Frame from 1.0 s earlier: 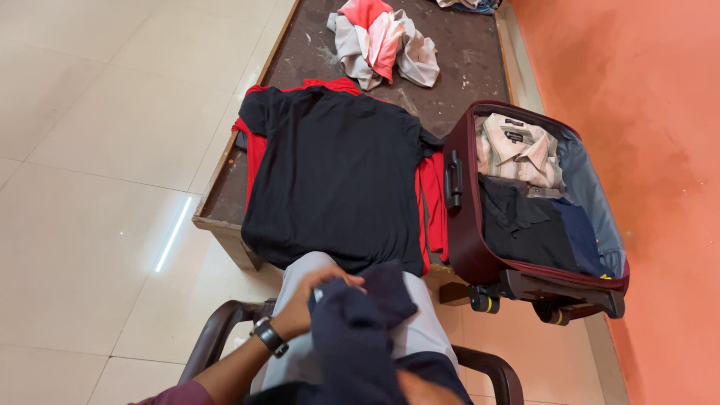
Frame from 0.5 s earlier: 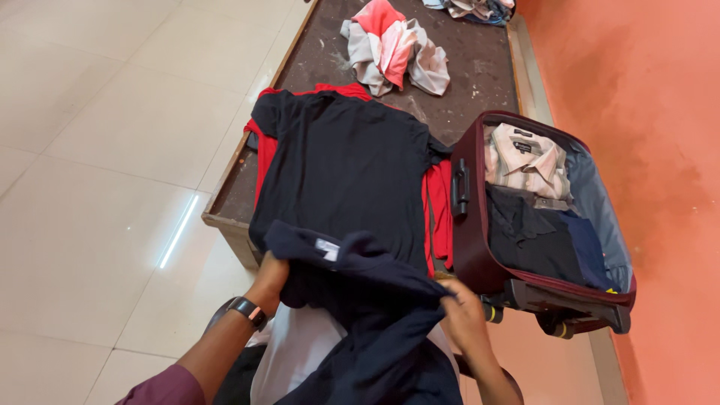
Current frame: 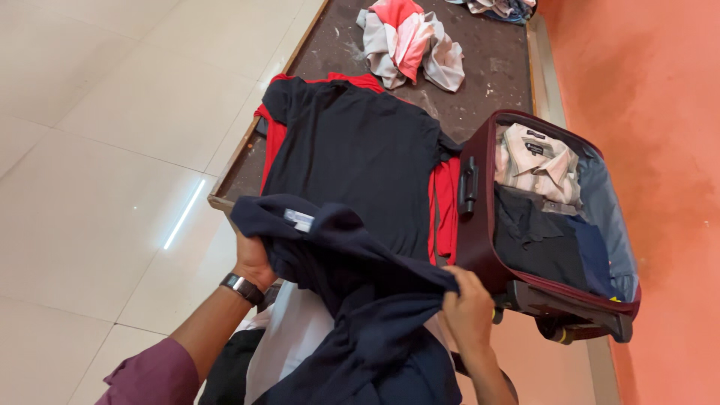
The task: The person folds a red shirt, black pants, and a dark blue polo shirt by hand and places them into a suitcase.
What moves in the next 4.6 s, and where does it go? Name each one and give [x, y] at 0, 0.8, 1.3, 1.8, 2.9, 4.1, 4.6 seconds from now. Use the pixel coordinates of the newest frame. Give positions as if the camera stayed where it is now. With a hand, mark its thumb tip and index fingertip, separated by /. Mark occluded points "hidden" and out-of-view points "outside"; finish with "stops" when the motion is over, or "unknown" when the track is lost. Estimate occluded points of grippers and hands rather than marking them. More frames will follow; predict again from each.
dark blue polo shirt: [360, 306] [408, 240] [383, 318] [369, 229] [381, 223] stops
left hand: [257, 204]/[289, 203] [248, 161]/[252, 151] [173, 334]/[207, 321] [258, 104]/[243, 97] [323, 258]/[311, 257] [316, 263]/[314, 252] [310, 250]/[314, 229]
right hand: [457, 287]/[451, 265] [692, 213]/[684, 212] [672, 212]/[659, 206] [569, 168]/[577, 164] [421, 287]/[422, 296] [442, 306]/[441, 276] [470, 302]/[463, 272]

